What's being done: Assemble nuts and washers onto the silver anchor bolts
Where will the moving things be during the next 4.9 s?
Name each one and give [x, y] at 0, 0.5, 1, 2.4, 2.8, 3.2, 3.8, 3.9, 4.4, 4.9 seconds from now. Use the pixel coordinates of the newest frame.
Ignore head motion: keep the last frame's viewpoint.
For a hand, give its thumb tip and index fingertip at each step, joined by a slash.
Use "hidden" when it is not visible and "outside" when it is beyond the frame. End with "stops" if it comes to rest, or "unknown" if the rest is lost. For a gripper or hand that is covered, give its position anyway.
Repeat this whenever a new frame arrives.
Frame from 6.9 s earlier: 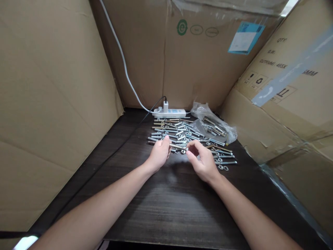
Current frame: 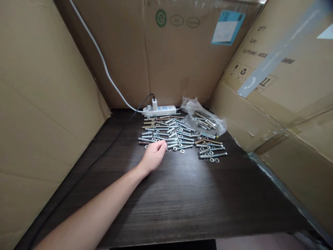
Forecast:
silver anchor bolt: [213, 156] [213, 156] [213, 156] [183, 150] [169, 145] [175, 148] [175, 151] [174, 149] [169, 144] [170, 145]
left hand: [167, 144]/[161, 152] [166, 144]/[160, 152] [167, 144]/[160, 152] [171, 148]/[170, 151] [167, 145]/[166, 140] [175, 161]/[174, 136] [176, 164]/[177, 139] [176, 162]/[174, 137] [175, 156]/[167, 133] [175, 157]/[168, 134]

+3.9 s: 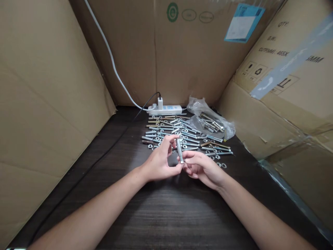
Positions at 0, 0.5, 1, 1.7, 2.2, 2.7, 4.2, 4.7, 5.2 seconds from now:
silver anchor bolt: [180, 151] [174, 145] [176, 145] [175, 146] [179, 147] [180, 149] [190, 160] [187, 158] [182, 156]
flat silver washer: [224, 165] hidden hidden hidden [223, 165] [224, 165] [192, 147] [189, 148] hidden
left hand: [180, 164]/[180, 138] [179, 158]/[173, 133] [180, 158]/[174, 134] [180, 158]/[174, 134] [177, 158]/[179, 136] [177, 158]/[181, 139] [185, 170]/[195, 152] [182, 167]/[191, 150] [178, 165]/[187, 145]
right hand: [186, 162]/[181, 160] [205, 179]/[205, 160] [205, 178]/[207, 163] [205, 164]/[205, 157] [224, 169]/[222, 164] [223, 166]/[225, 167] [195, 143]/[194, 142] [192, 143]/[187, 148] [198, 151]/[194, 150]

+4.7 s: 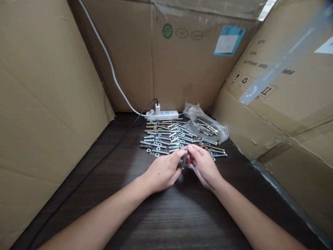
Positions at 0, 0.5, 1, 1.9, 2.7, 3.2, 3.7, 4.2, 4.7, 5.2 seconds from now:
thin split lock washer: hidden hidden [208, 167] [185, 148] [187, 148] [186, 150] [184, 150] [181, 151] hidden hidden
silver hex nut: [214, 166] [214, 166] [214, 166] hidden hidden hidden hidden hidden [214, 167] [205, 162]
left hand: [180, 169]/[188, 152] [176, 168]/[184, 148] [177, 168]/[185, 148] [181, 171]/[186, 145] [184, 172]/[190, 152] [183, 172]/[190, 154] [180, 171]/[186, 148] [177, 169]/[185, 149] [177, 170]/[183, 152] [179, 174]/[187, 155]
right hand: [189, 147]/[184, 151] [194, 153]/[191, 153] [212, 169]/[210, 165] [187, 144]/[186, 146] [190, 145]/[189, 150] [188, 147]/[188, 150] [188, 147]/[184, 148] [188, 148]/[182, 148] [218, 164]/[214, 162] [207, 163]/[205, 160]

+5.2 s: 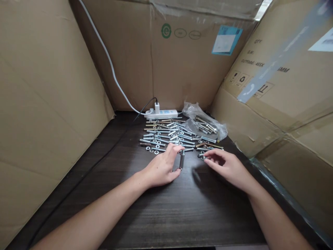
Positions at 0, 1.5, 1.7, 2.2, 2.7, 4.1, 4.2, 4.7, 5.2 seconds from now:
silver hex nut: [203, 158] [182, 147] [182, 146] [182, 148] [180, 150] stops
right hand: [205, 160]/[203, 157] [184, 146]/[180, 146] [184, 146]/[180, 147] [182, 147]/[181, 148] [180, 151]/[181, 147] [183, 151]/[180, 153] [183, 151]/[180, 153] [183, 152]/[181, 153] [181, 153]/[183, 155]

